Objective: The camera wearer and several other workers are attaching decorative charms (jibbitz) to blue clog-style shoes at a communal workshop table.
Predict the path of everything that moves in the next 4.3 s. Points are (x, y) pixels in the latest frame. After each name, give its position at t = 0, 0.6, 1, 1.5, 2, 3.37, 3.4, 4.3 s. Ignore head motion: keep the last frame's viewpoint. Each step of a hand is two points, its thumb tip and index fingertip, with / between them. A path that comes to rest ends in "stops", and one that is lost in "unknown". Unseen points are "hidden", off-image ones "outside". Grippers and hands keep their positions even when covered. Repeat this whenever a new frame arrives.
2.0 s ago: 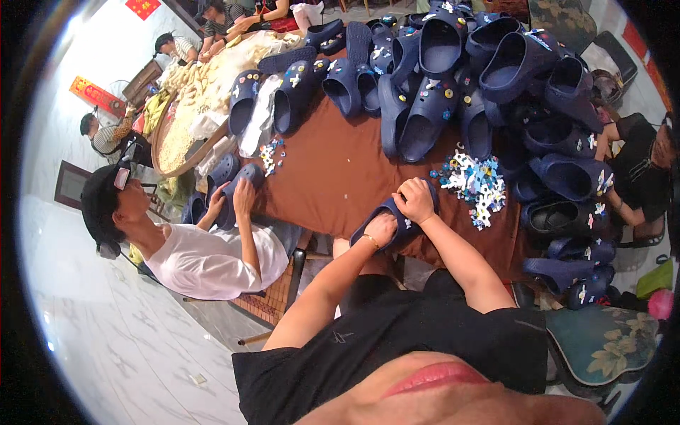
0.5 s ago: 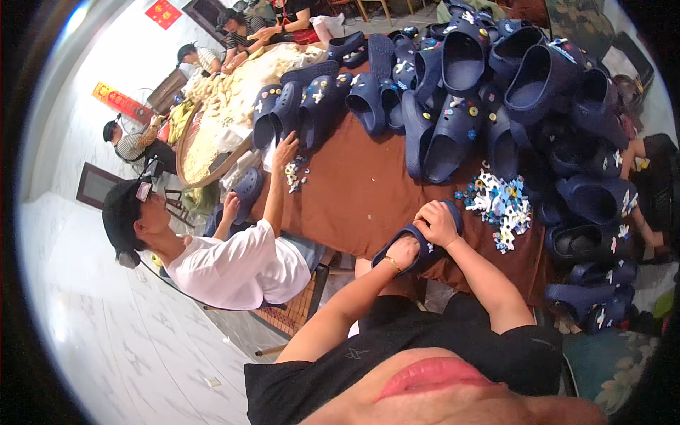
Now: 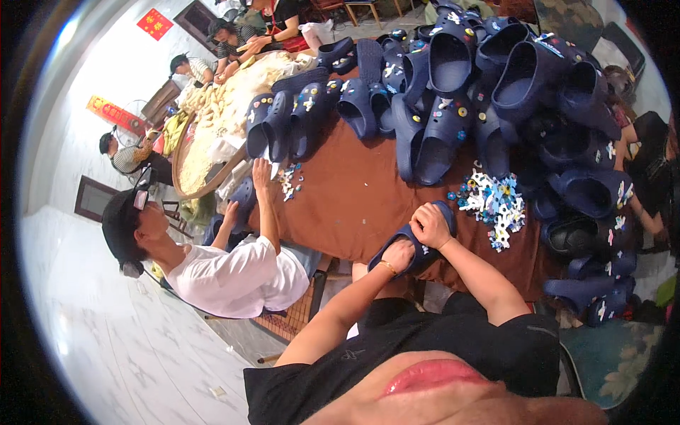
navy blue clog: (415, 240) (414, 242) (417, 239) (415, 243) (420, 218) (415, 230) (415, 230) (410, 225)
left hand: (412, 256)/(410, 255) (415, 255)/(415, 253) (416, 251)/(415, 250) (416, 251)/(416, 250) (415, 234)/(415, 232) (421, 242)/(418, 240) (421, 241)/(418, 240) (411, 240)/(412, 238)
right hand: (414, 223)/(419, 224) (414, 225)/(417, 222) (415, 219)/(418, 219) (422, 195)/(428, 197) (456, 177)/(458, 172) (428, 200)/(430, 197) (428, 200)/(430, 196) (431, 202)/(439, 194)

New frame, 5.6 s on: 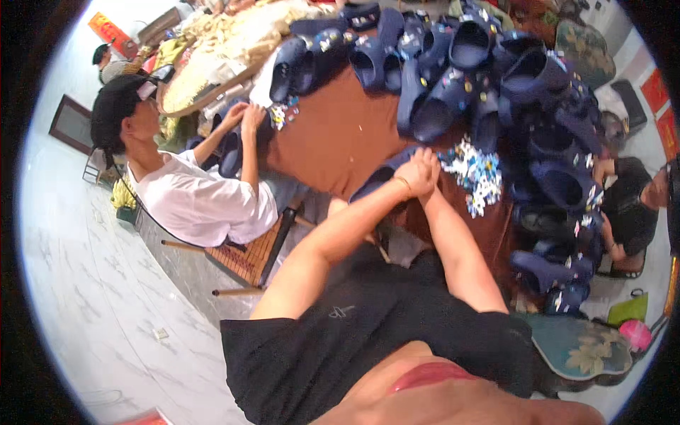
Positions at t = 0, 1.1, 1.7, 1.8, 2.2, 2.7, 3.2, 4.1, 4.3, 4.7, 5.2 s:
left hand: (433, 177)/(429, 170) (385, 191)/(382, 195) (385, 190)/(383, 195) (385, 192)/(382, 196) (386, 191)/(384, 194) (389, 193)/(387, 196) (387, 190)/(385, 194) (383, 187)/(380, 192) (383, 189)/(380, 194) (382, 187)/(379, 190) (386, 192)/(383, 196)
right hand: (410, 155)/(415, 153) (412, 165)/(410, 162) (409, 175)/(409, 164) (410, 176)/(410, 167) (412, 173)/(415, 162) (411, 172)/(415, 165) (409, 173)/(411, 166) (404, 186)/(408, 178) (406, 186)/(411, 182) (408, 184)/(411, 181) (404, 192)/(404, 180)

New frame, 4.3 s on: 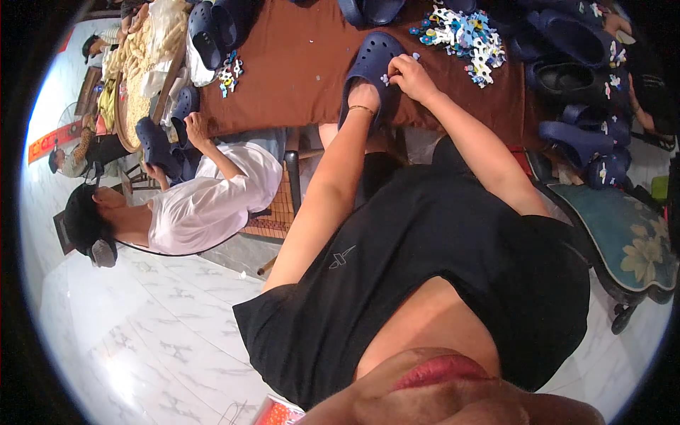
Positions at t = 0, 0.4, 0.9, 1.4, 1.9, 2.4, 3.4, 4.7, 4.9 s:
white cartoon charm: hidden hidden hidden hidden hidden hidden (439, 48) (371, 43) (371, 43)
right hand: (393, 79)/(396, 73) (394, 76)/(396, 72) (393, 88)/(387, 74) (390, 84)/(391, 77) (392, 85)/(388, 76) (392, 86)/(393, 82) (437, 46)/(440, 44) (437, 51)/(439, 48) (442, 54)/(443, 49)

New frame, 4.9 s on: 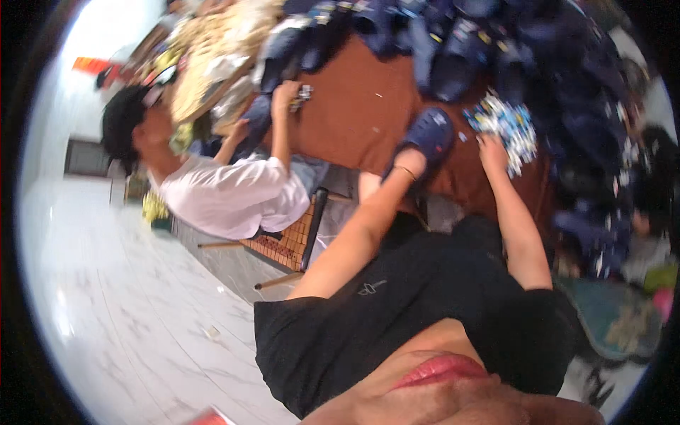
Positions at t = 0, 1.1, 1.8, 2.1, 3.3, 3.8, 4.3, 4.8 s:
navy blue clog: (423, 147) (420, 152) (418, 154) (418, 152) (424, 149) (426, 145) (420, 149) (417, 160)
round teal charm: hidden hidden hidden hidden (463, 116) (462, 102) (423, 123) (421, 130)
left hand: (422, 159)/(420, 158) (421, 165)/(419, 169) (426, 162)/(425, 165) (425, 161)/(424, 165) (425, 163)/(424, 165) (425, 159)/(424, 160) (425, 161)/(424, 164) (434, 153)/(434, 147)
right hand: (483, 141)/(484, 136) (433, 123)/(434, 124) (432, 117)/(433, 119) (436, 125)/(435, 124) (470, 117)/(473, 113) (462, 104)/(462, 97) (425, 123)/(426, 120) (425, 131)/(429, 116)

